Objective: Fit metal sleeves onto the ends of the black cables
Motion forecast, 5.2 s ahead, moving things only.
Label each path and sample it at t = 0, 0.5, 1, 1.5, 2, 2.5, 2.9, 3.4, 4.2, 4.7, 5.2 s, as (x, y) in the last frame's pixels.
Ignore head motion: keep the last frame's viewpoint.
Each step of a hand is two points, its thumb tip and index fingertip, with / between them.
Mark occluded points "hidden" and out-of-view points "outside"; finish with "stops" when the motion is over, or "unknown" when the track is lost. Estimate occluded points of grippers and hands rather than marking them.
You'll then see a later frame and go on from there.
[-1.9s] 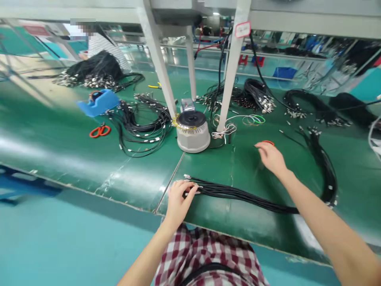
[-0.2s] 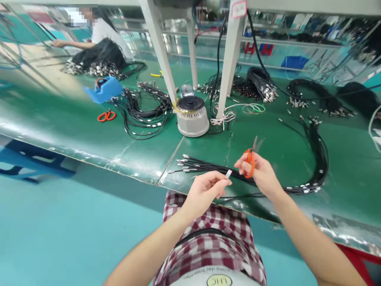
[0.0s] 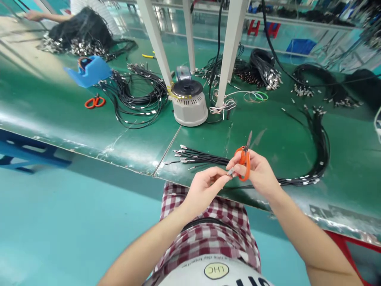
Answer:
orange-handled scissors: (245, 159) (236, 159) (231, 158) (228, 141) (230, 142) (210, 181) (209, 172) (214, 162) (214, 165) (216, 167) (218, 165)
black cable with metal connector: (229, 173) (225, 172) (217, 170) (208, 167) (197, 166) stops
black cable with metal connector: hidden hidden hidden hidden hidden (182, 192) (193, 181) (203, 183) (204, 185) (203, 182) (204, 180)
left hand: (231, 177)/(231, 181) (223, 175)/(225, 175) (219, 169)/(219, 176) (206, 168)/(212, 172) (192, 166)/(194, 165) (180, 198)/(182, 193) (195, 187)/(194, 188) (201, 184)/(201, 188) (201, 187)/(202, 189) (205, 183)/(206, 185) (203, 182)/(208, 186)
right hand: (233, 168)/(235, 163) (226, 167)/(230, 160) (220, 168)/(224, 161) (226, 150)/(227, 145) (232, 147)/(233, 143) (210, 186)/(211, 181) (202, 181)/(206, 175) (205, 171)/(209, 166) (204, 174)/(209, 169) (207, 178)/(209, 171) (210, 173)/(213, 167)

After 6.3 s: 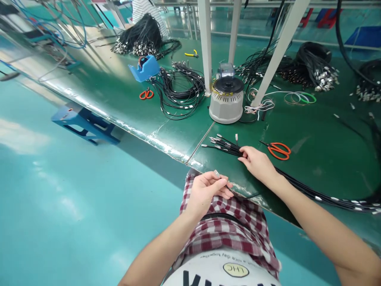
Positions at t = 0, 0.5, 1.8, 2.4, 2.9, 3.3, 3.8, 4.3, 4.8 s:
black cable with metal connector: (220, 178) (222, 176) (218, 168) (219, 168) (230, 176) (233, 177) stops
small yellow tape strip: hidden hidden (227, 96) (223, 94) (236, 173) (234, 176) stops
left hand: (227, 180)/(226, 182) (228, 178)/(228, 182) (223, 166)/(222, 170) (223, 167)/(224, 170) (235, 178)/(232, 163) (237, 181)/(235, 166) (237, 183)/(237, 167) (238, 184)/(238, 167) (237, 180)/(238, 169)
right hand: (241, 160)/(241, 153) (223, 171)/(221, 173) (229, 95)/(228, 99) (224, 99)/(226, 104) (237, 175)/(239, 178) (236, 177)/(238, 181) (238, 178)/(238, 181) (238, 178)/(240, 181) (237, 178)/(240, 183)

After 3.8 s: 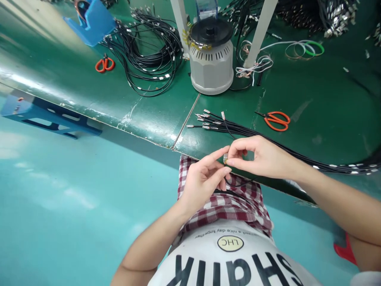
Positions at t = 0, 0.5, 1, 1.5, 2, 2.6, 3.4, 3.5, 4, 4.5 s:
black cable with metal connector: (226, 163) (226, 164) (226, 164) (223, 164) (219, 161) stops
small yellow tape strip: (226, 162) (226, 162) (226, 161) (228, 160) (221, 161) (219, 161) (222, 159) (222, 159) (219, 157) (218, 158)
left hand: (230, 169)/(229, 149) (231, 170)/(230, 149) (230, 166)/(230, 151) (222, 160)/(227, 150) (219, 161)/(223, 149) (218, 161)/(221, 150) (220, 160)/(223, 152) (219, 161)/(222, 151) (223, 164)/(217, 168) (221, 164)/(219, 169)
right hand: (230, 163)/(231, 165) (231, 162)/(233, 166) (229, 163)/(233, 169) (230, 155)/(231, 163) (224, 165)/(227, 164) (226, 162)/(227, 167) (227, 159)/(229, 164) (227, 159)/(228, 163) (224, 157)/(223, 161) (222, 157)/(220, 160)

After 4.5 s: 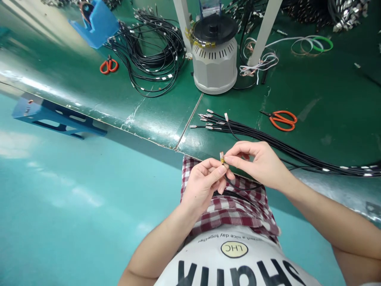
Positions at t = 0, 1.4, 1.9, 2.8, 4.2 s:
black cable with metal connector: (230, 126) (230, 126) (230, 128) (223, 157) (221, 153)
black cable with metal connector: (223, 163) (229, 174) (211, 170) hidden (203, 193)
small yellow tape strip: (223, 160) (228, 169) hidden hidden hidden
left hand: (226, 167)/(224, 172) (228, 172)/(235, 182) (209, 165)/(219, 166) (224, 160)/(227, 161) (223, 148)/(223, 152)
right hand: (227, 160)/(225, 163) (227, 169)/(223, 169) (231, 138)/(237, 136) (231, 170)/(234, 171) (208, 34)/(210, 40)

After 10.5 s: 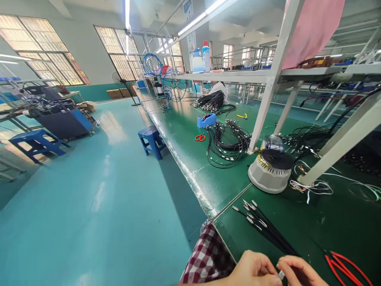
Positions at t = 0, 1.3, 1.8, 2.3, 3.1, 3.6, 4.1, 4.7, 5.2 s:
black cable with metal connector: (280, 276) hidden (281, 275) (282, 273) (285, 263) (287, 266) (288, 269) stops
small yellow tape strip: hidden hidden hidden (287, 262) (288, 266) (290, 271) (288, 270) (288, 267) (289, 266)

